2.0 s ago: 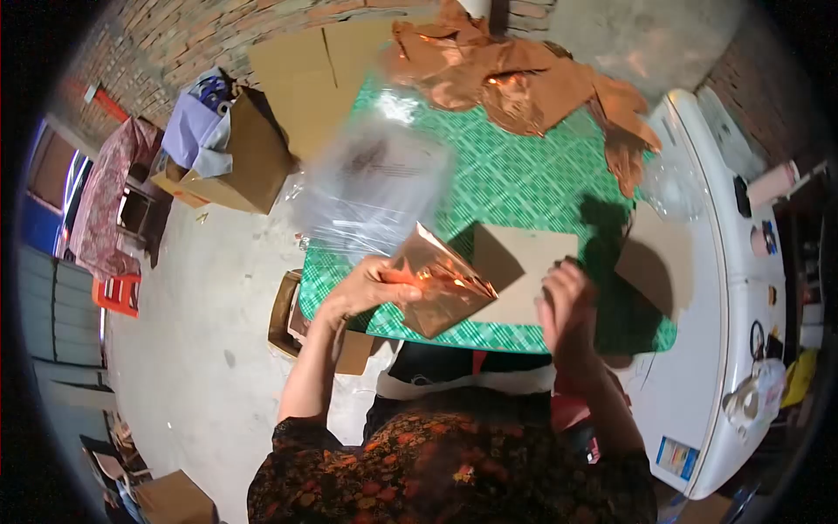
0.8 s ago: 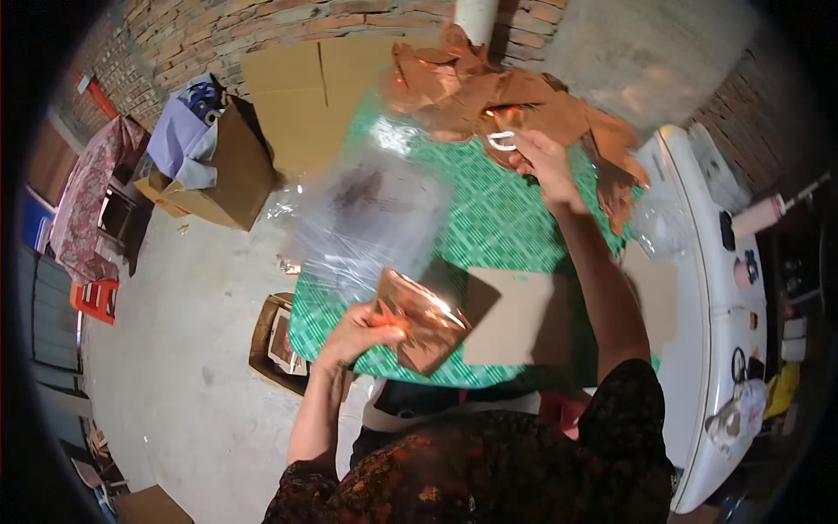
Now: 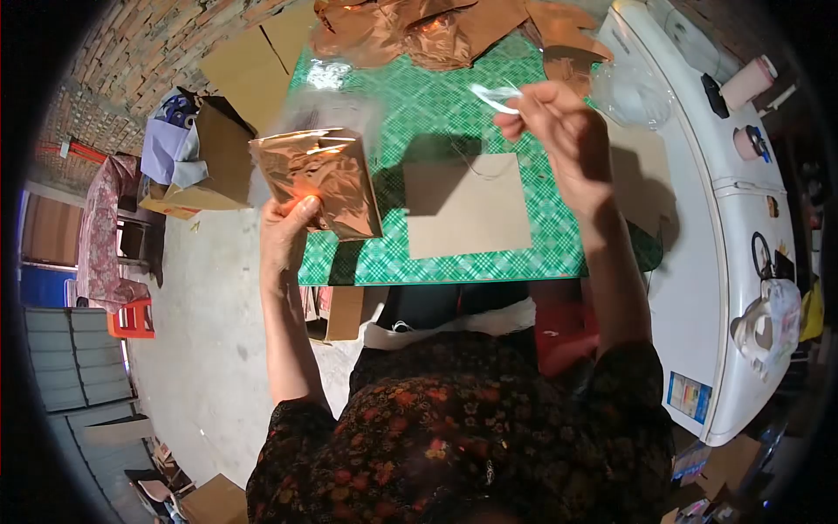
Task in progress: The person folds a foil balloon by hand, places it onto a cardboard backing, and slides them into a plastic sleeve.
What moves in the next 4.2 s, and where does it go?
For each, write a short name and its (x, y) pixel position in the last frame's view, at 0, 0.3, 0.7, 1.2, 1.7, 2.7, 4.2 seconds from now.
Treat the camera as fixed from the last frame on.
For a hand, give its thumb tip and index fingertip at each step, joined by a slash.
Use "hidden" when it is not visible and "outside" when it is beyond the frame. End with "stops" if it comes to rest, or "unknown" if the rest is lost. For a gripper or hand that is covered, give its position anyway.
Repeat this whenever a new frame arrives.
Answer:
folded copper foil balloon: (321, 181) (328, 188) (327, 190) (295, 205) (342, 163) (483, 215) (481, 212)
small coiled white ribbon: (494, 98) (479, 190) (466, 181) (465, 194) (442, 205) hidden hidden
left hand: (310, 198)/(314, 182) (319, 205)/(323, 190) (320, 204)/(325, 198) (287, 222)/(290, 208) (328, 182)/(329, 178) (473, 238)/(471, 232) (483, 219)/(488, 187)
right hand: (515, 101)/(505, 99) (486, 180)/(487, 174) (475, 184)/(477, 181) (489, 184)/(482, 178) (469, 215)/(452, 191) (519, 241)/(512, 218) (489, 244)/(489, 223)

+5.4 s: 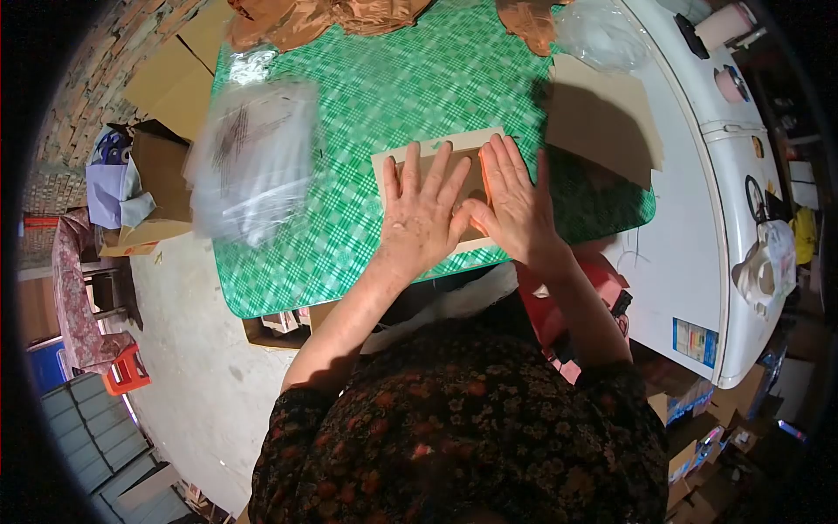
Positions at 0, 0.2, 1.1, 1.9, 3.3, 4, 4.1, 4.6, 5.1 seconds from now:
folded copper foil balloon: (457, 191) (460, 201) (438, 227) (436, 228) (441, 225) (448, 223) (450, 223) (454, 216) (457, 223)
cardboard backing card with hang hole: (445, 193) (445, 197) (453, 215) (458, 213) (459, 216) (457, 218) (456, 218) (453, 218) (440, 224)
right hand: (466, 206)/(490, 150) (469, 212)/(491, 158) (427, 229)/(429, 175) (424, 239)/(410, 189) (421, 257)/(399, 221) (419, 257)/(404, 220) (420, 257)/(402, 220) (424, 253)/(417, 225) (495, 166)/(482, 141)

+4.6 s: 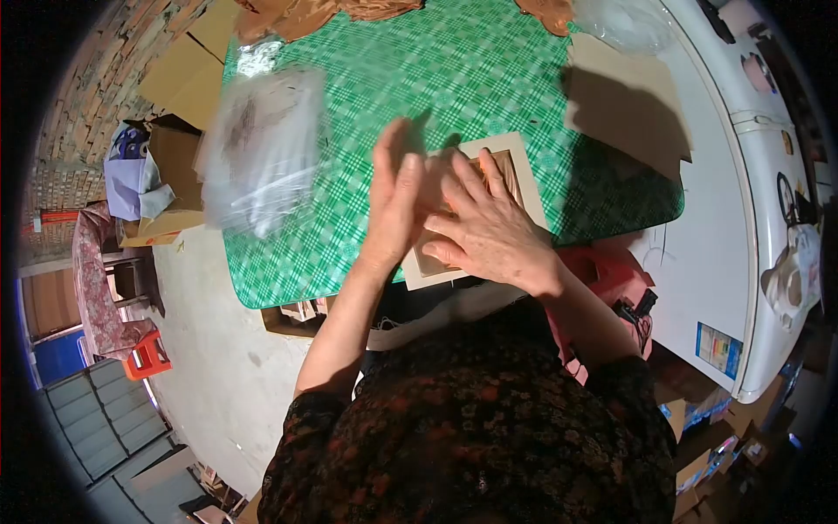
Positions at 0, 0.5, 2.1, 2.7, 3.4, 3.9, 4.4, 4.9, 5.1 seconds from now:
folded copper foil balloon: (465, 207) (467, 214) (475, 249) (493, 254) (488, 241) (491, 239) (528, 247) (578, 273) (577, 270)
cardboard backing card with hang hole: (469, 208) (459, 215) (475, 248) (489, 252) (484, 238) (488, 235) (525, 242) (578, 269) (576, 267)
clear plastic sleeve: hidden hidden hidden hidden (249, 144) (252, 135) (337, 93) (414, 148) (436, 152)
left hand: (416, 151)/(403, 116) (494, 201)/(484, 150) (349, 214)/(339, 180) (309, 208)/(302, 187) (283, 159)/(273, 155) (271, 148)/(269, 151) (328, 163)/(320, 154) (415, 216)/(429, 198) (423, 212)/(431, 204)
right hand: (432, 246)/(426, 216) (506, 152)/(495, 125) (479, 283)/(471, 264) (497, 278)/(486, 263) (497, 276)/(491, 253) (498, 277)/(495, 249) (515, 296)/(533, 263) (548, 316)/(579, 289) (548, 319)/(579, 291)

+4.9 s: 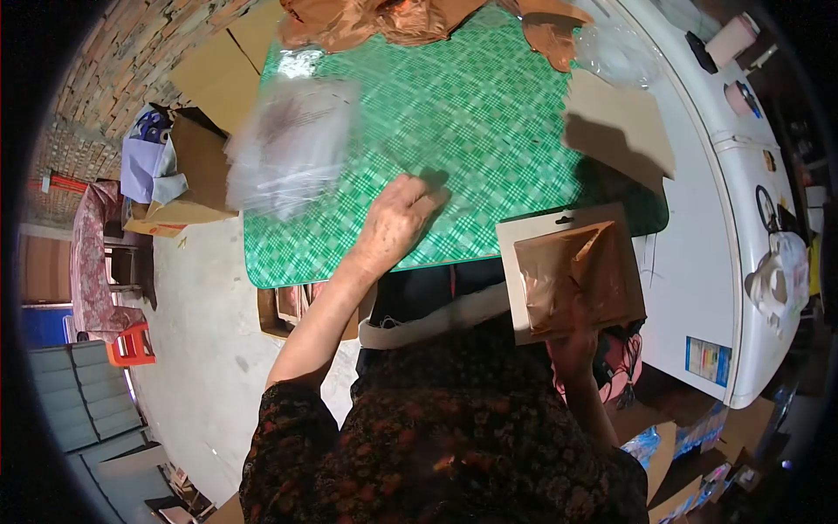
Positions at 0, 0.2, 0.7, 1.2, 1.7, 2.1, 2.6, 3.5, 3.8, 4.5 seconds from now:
folded copper foil balloon: (571, 278) (570, 276) (595, 261) (580, 249) (568, 237) (574, 232) (580, 233) (587, 230) (578, 226) (591, 235)
cardboard backing card with hang hole: (571, 274) (569, 274) (596, 255) (582, 246) (568, 233) (575, 228) (583, 230) (589, 226) (581, 223) (596, 232)
clear plastic sleeve: (439, 147) (457, 152) (451, 166) (446, 168) (446, 164) (446, 164) (451, 178) (454, 178) (449, 179) (461, 180)
left hand: (432, 209)/(446, 193) (439, 207)/(447, 199) (458, 239)/(449, 209) (455, 229)/(450, 214) (447, 217)/(443, 201) (447, 222)/(443, 202) (456, 244)/(454, 216) (474, 233)/(460, 216) (470, 226)/(457, 222) (474, 223)/(462, 220)
right hand: (543, 319)/(572, 292) (542, 322)/(572, 295) (582, 288)/(580, 268) (579, 273)/(567, 258) (566, 261)/(556, 249) (572, 255)/(557, 243) (585, 249)/(568, 238) (592, 249)/(578, 240) (579, 247)/(566, 236) (586, 260)/(580, 246)

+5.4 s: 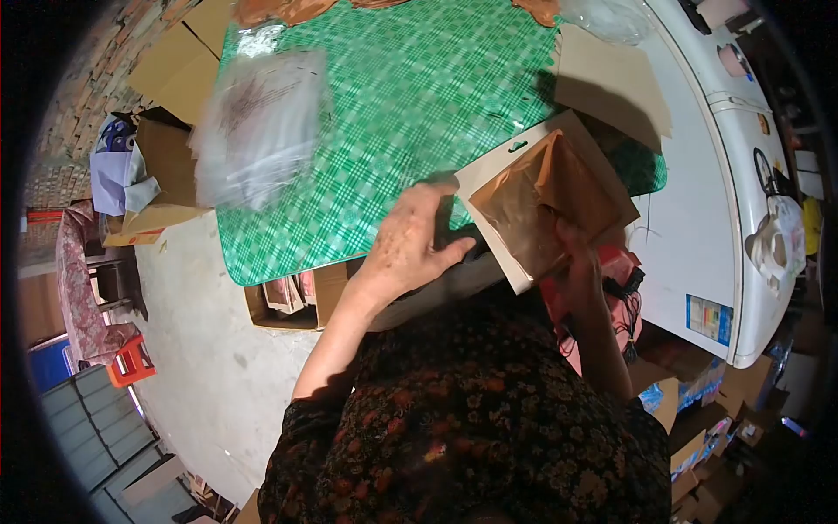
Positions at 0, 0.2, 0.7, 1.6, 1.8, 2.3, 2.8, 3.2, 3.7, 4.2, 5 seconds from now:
folded copper foil balloon: (543, 203) (540, 200) (554, 230) (537, 237) (532, 232) (525, 242) (529, 238) (529, 241) (524, 230) (502, 227) (489, 213)
cardboard backing card with hang hole: (545, 200) (543, 198) (549, 223) (530, 232) (527, 227) (517, 238) (524, 239) (523, 242) (521, 231) (500, 226) (486, 214)
clear plastic sleeve: (426, 164) (427, 163) (429, 163) (426, 168) (421, 172) (413, 197) (415, 196) (419, 203) (421, 191) (433, 166) (458, 165)
left hand: (464, 234)/(452, 187) (466, 225)/(453, 179) (457, 208)/(446, 200) (458, 206)/(445, 204) (456, 214)/(442, 215) (449, 241)/(438, 240) (442, 250)/(434, 247) (431, 250)/(426, 246) (439, 251)/(439, 246) (448, 219)/(453, 196) (430, 220)/(417, 197)
right hand: (556, 228)/(545, 215) (539, 239)/(538, 218) (558, 271)/(548, 247) (559, 243)/(539, 244) (553, 236)/(537, 236) (544, 245)/(531, 237) (549, 247)/(539, 219) (542, 264)/(530, 246) (543, 263)/(530, 255) (511, 242)/(497, 232) (502, 233)/(462, 240)

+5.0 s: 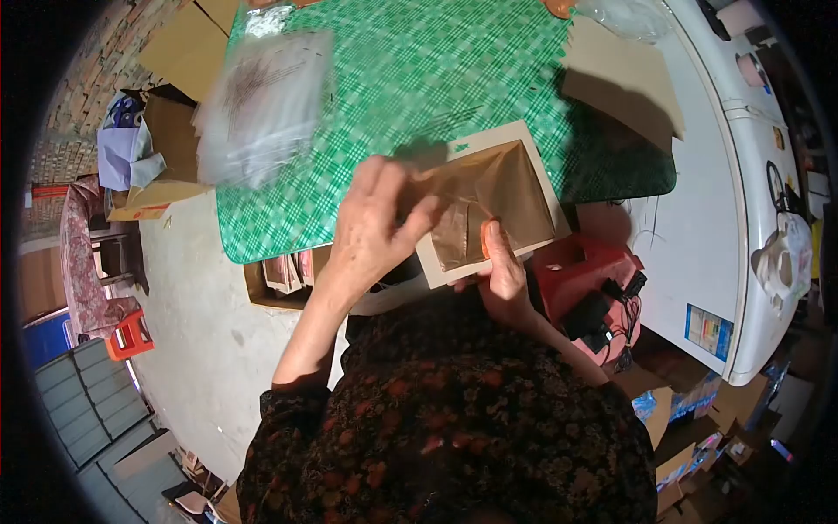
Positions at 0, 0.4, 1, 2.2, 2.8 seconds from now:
folded copper foil balloon: (487, 203) (472, 217) (451, 215) (448, 275) (443, 282)
cardboard backing card with hang hole: (484, 203) (467, 215) (453, 210) (442, 269) (439, 274)
clear plastic sleeve: (456, 151) (452, 176) (449, 182) (445, 248) (439, 271)
left hand: (424, 206)/(411, 181) (410, 262)/(408, 246) (404, 237)/(420, 250) (381, 279)/(391, 254) (383, 294)/(394, 288)
right hand: (499, 224)/(457, 229) (461, 270)/(443, 268) (552, 227)/(534, 218) (509, 277)/(500, 269) (505, 285)/(502, 290)

